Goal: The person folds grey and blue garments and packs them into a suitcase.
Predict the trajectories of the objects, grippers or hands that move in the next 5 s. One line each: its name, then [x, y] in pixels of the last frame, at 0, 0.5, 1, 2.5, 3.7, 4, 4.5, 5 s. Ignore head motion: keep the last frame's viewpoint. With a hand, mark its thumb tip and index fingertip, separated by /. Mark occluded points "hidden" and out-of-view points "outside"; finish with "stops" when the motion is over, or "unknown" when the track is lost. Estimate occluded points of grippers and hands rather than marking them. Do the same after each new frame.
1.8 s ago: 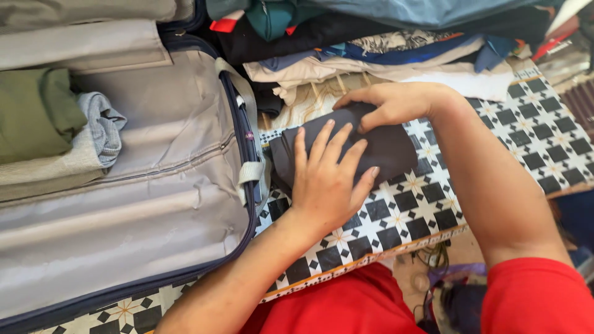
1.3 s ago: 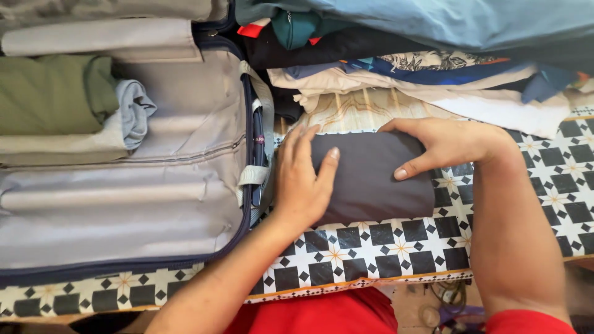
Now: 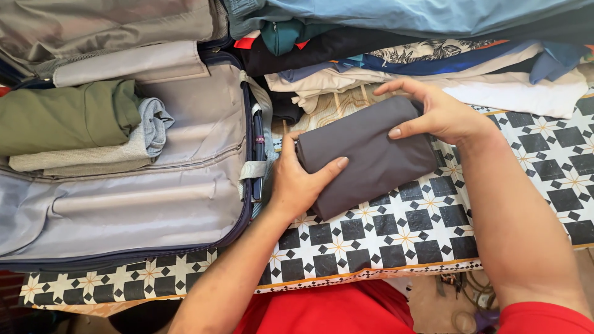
dark grey folded garment: [366, 156] [359, 148] [373, 153] [86, 167] [102, 201] [100, 197] [90, 196] [90, 196]
left hand: [343, 163]/[309, 135] [329, 147]/[299, 124] [315, 133]/[313, 141] outside outside outside [132, 191]/[100, 154] [324, 213]/[329, 182]
right hand: [393, 138]/[376, 96] [388, 134]/[378, 82] [396, 125]/[381, 89] [69, 185]/[62, 133] [73, 235]/[53, 168] [82, 233]/[56, 164] [177, 185]/[158, 143] [305, 103]/[302, 89]

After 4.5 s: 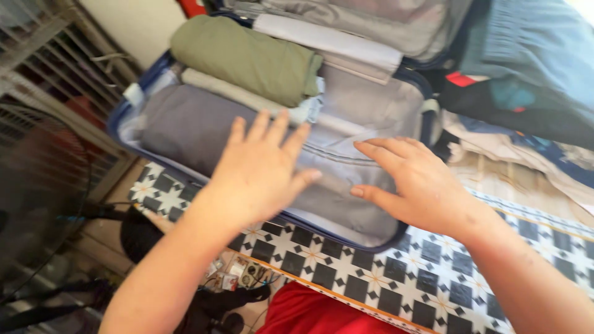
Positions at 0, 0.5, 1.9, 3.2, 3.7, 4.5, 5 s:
blue jogger pants: [548, 56] [548, 56] [548, 56] outside outside outside outside
left hand: [314, 174]/[301, 124] [502, 308]/[530, 283] [503, 228]/[495, 188] [491, 207]/[490, 194] [486, 222]/[504, 197] [480, 218]/[485, 200] [505, 224]/[484, 196]
right hand: [358, 192]/[360, 145] [503, 183]/[509, 169] [526, 100]/[562, 65] [535, 233]/[550, 225] [569, 211]/outside outside [522, 227]/[545, 208]

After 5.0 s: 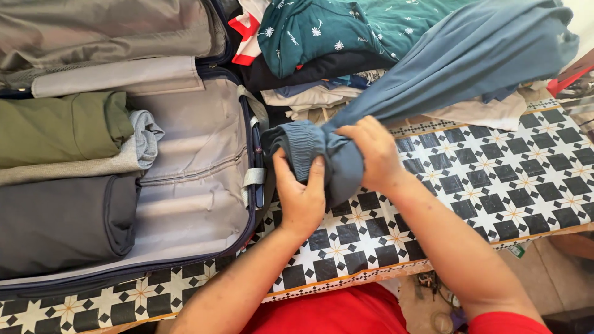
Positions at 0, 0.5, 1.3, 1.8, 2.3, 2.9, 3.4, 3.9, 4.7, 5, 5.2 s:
blue jogger pants: [394, 97] [396, 103] [366, 124] [322, 170] [316, 171] [318, 171] [331, 176] [336, 168] [344, 172] [377, 158] [392, 155]
left hand: [319, 158]/[298, 142] [315, 164]/[295, 147] [322, 179]/[301, 161] [289, 153]/[267, 137] [313, 162]/[290, 144] [353, 191]/[332, 141] [313, 153]/[314, 144] [262, 152]/[268, 145] [304, 158]/[285, 131] [366, 221]/[337, 147] [356, 221]/[340, 153]
right hand: [341, 149]/[341, 127] [389, 112]/[419, 68] [350, 131]/[345, 129] [334, 153]/[338, 117] [309, 158]/[300, 136] [339, 160]/[320, 114] [364, 162]/[337, 121] [415, 128]/[392, 103] [360, 115]/[367, 111] [454, 84]/[462, 81] [496, 80]/[505, 81]

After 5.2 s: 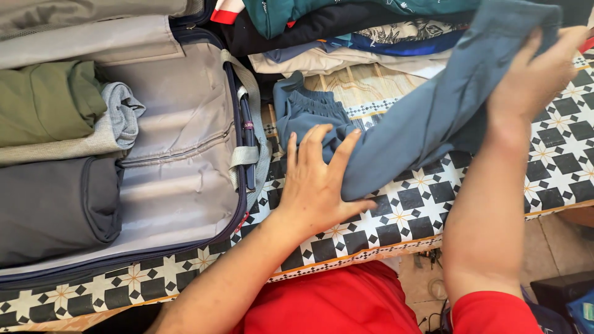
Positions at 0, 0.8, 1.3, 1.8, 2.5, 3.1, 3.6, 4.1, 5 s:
blue jogger pants: [408, 130] [393, 141] [392, 142] [398, 152] [354, 141] [323, 142] [319, 139] [309, 142] [288, 125]
left hand: [371, 206]/[355, 131] [361, 168]/[332, 125] [368, 217]/[353, 182] [294, 220]/[302, 196] [207, 121]/[230, 121] [190, 132]/[183, 138] [185, 161]/[197, 129] [128, 89]/[161, 117] [104, 80]/[100, 81]
right hand: [537, 39]/[548, 40] [471, 70]/[493, 48] [488, 71]/[481, 59] [519, 80]/[519, 45] [498, 77]/[496, 45] [449, 86]/[449, 63] [436, 101]/[443, 67] [435, 99]/[440, 69] [436, 102]/[438, 63]

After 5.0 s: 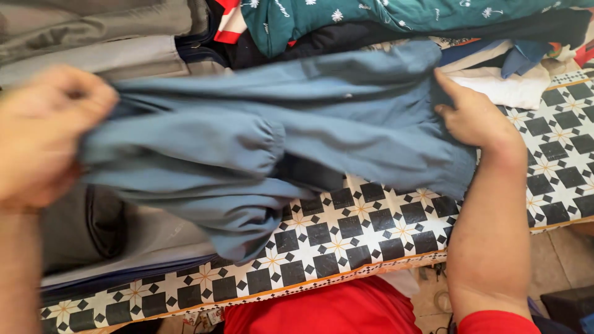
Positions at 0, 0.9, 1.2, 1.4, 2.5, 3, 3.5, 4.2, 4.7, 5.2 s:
blue jogger pants: [288, 135] [294, 145] [291, 150] [266, 140] [298, 152] [301, 149] [296, 154] [307, 154] [308, 155] [304, 151]
left hand: [110, 96]/[108, 97] [138, 132]/[147, 144] [143, 166]/[140, 145] [93, 108]/[67, 84] [427, 239]/[435, 224] [413, 236]/[420, 225] [394, 100]/[385, 89] [406, 88]/[391, 78] [398, 75]/[394, 68] [411, 81]/[398, 65]
right hand: [437, 110]/[438, 71] [446, 100]/[460, 57] [429, 114]/[433, 89] [424, 119]/[414, 82] [411, 110]/[418, 60] [418, 88]/[418, 82] [409, 98]/[401, 98] [422, 106]/[409, 91] [410, 113]/[406, 106] [436, 73]/[433, 79]

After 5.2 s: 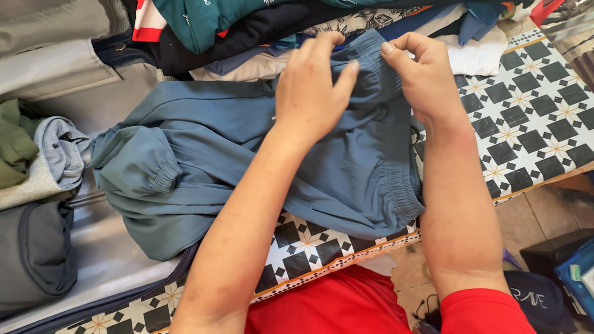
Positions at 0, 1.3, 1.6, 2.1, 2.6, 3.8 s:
blue jogger pants: [255, 153] [247, 151] [247, 148] [256, 144] [278, 152] [279, 152]
left hand: [354, 61]/[338, 44] [328, 66]/[324, 55] [320, 59]/[313, 41] [394, 224]/[397, 214] [461, 237]/[463, 225] [416, 106]/[416, 66]
right hand: [384, 48]/[382, 54] [386, 50]/[390, 47] [401, 32]/[403, 37] [389, 43]/[388, 38] [394, 26]/[410, 17] [444, 178]/[474, 162]

